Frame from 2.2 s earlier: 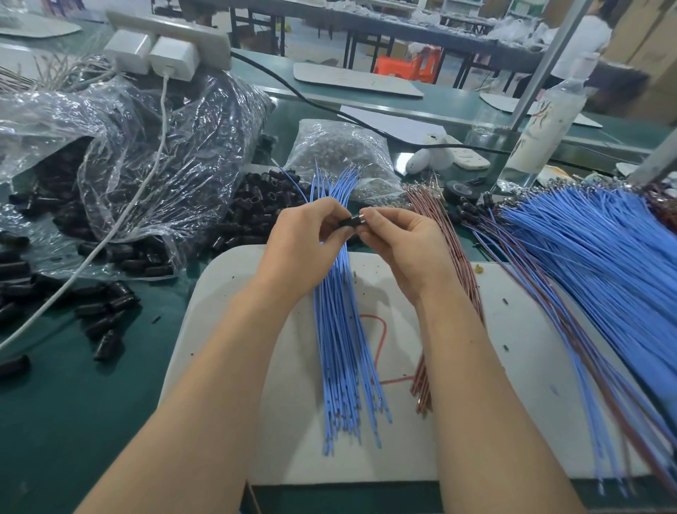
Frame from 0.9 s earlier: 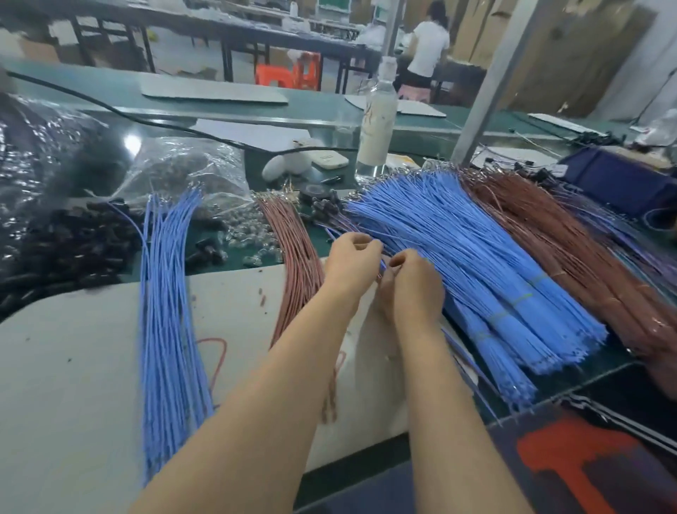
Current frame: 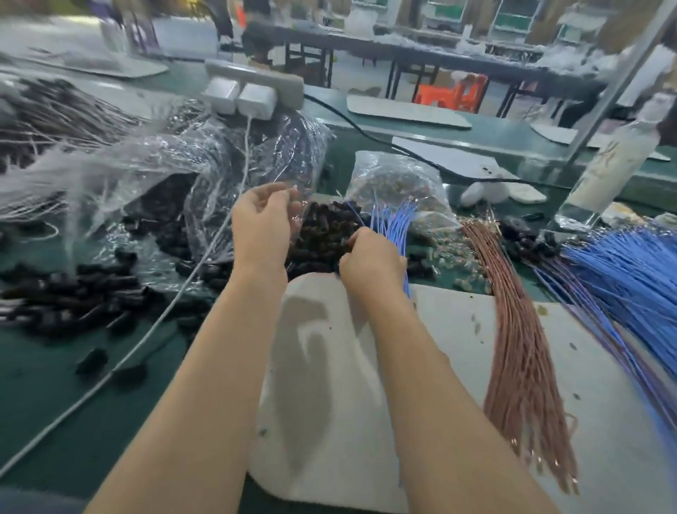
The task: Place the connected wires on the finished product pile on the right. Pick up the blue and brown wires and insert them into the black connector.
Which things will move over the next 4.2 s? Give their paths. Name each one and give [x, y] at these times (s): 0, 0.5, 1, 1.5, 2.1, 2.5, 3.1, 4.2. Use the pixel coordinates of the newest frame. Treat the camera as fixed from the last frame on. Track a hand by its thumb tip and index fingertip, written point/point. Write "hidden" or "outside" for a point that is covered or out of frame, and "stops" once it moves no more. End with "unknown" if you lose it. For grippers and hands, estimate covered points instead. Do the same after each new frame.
black connector: hidden [392, 229] [385, 230] [377, 230] [377, 231] [380, 234] [430, 268] [394, 249]
single blue wire: hidden hidden hidden hidden hidden [398, 281] [492, 245] [522, 223]
left hand: [282, 196]/[288, 186] [367, 228]/[376, 212] [391, 237]/[385, 236] [379, 222]/[379, 227] [375, 224]/[379, 235] [380, 225]/[384, 233] [435, 257]/[441, 263] [393, 253]/[406, 242]
right hand: [354, 254]/[354, 242] [400, 225]/[399, 218] [416, 255]/[414, 259] [386, 272]/[401, 267] [377, 273]/[385, 280] [394, 274]/[395, 272] [504, 240]/[509, 234] [508, 218]/[486, 228]

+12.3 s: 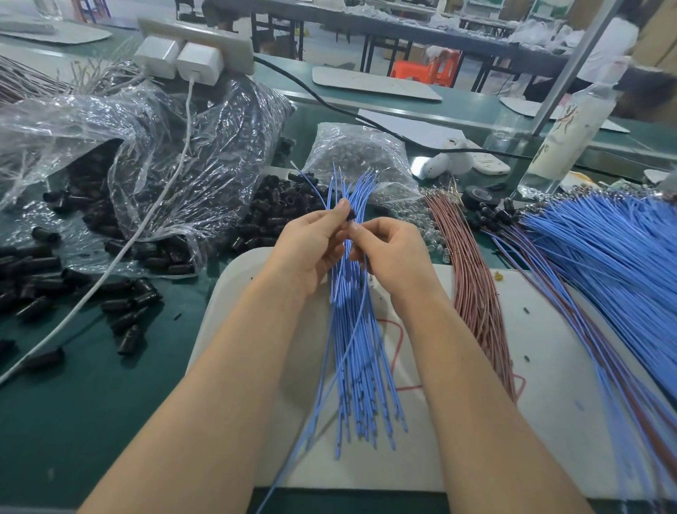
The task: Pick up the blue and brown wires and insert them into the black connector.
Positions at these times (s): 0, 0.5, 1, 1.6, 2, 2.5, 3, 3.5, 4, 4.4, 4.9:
black connector: hidden hidden hidden [353, 202] [373, 199] [388, 228] [368, 223] [376, 234] [371, 236] stops
single blue wire: hidden hidden hidden hidden [353, 352] [337, 359] [326, 359] [294, 374] hidden hidden hidden
single brown wire: hidden hidden hidden [467, 253] [478, 146] [522, 219] [511, 180] [517, 182] [520, 187] [520, 187] [514, 189]

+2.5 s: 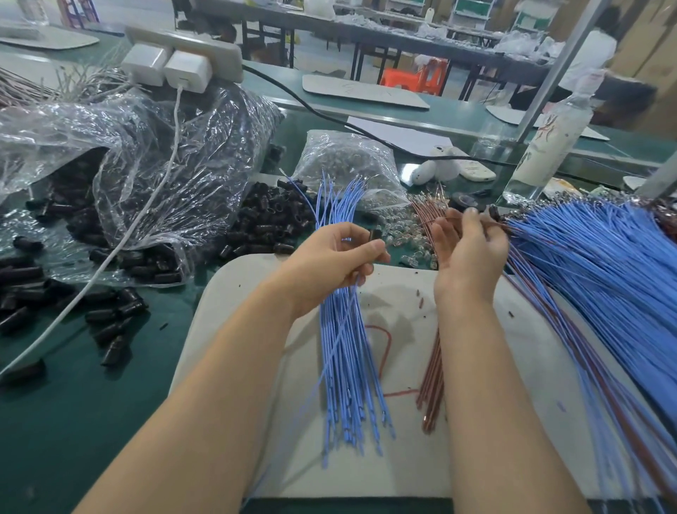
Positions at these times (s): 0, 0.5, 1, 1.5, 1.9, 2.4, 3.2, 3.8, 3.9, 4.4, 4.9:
black connector: [376, 235] [355, 230] [364, 241] [359, 242] [362, 245] [359, 244] [356, 243] [356, 243] [356, 243] [358, 237] hidden
single blue wire: [326, 366] [315, 366] [282, 381] hidden hidden hidden hidden hidden hidden hidden [296, 365]
single brown wire: [506, 226] [493, 188] [499, 190] [502, 194] [502, 195] [496, 197] [494, 196] [478, 214] [478, 200] [440, 202] [386, 192]
left hand: [381, 243]/[375, 245] [360, 228]/[350, 228] [367, 246]/[364, 240] [364, 246]/[359, 242] [365, 248]/[360, 244] [361, 247]/[358, 243] [358, 248]/[355, 245] [356, 247]/[358, 240] [357, 246]/[359, 240] [357, 241]/[361, 235] [329, 213]/[342, 211]
right hand: [468, 210]/[467, 213] [430, 207]/[424, 207] [430, 199]/[423, 199] [414, 193]/[407, 199] [417, 193]/[408, 198] [414, 195]/[405, 201] [399, 200]/[390, 207] [383, 214]/[378, 221] [385, 214]/[380, 215] [382, 209]/[363, 216] [315, 225]/[323, 211]

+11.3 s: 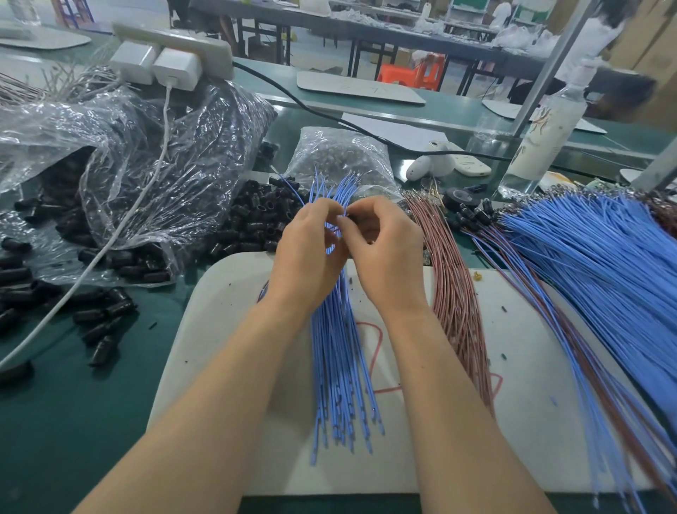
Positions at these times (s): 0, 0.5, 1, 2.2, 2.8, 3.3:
small metal insert: hidden hidden hidden [370, 221] [354, 213] [345, 222]
left hand: [340, 238]/[345, 220] [320, 236]/[336, 232] [329, 225]/[338, 225] [339, 225]/[343, 228] [335, 220]/[339, 229] [332, 220]/[334, 230]

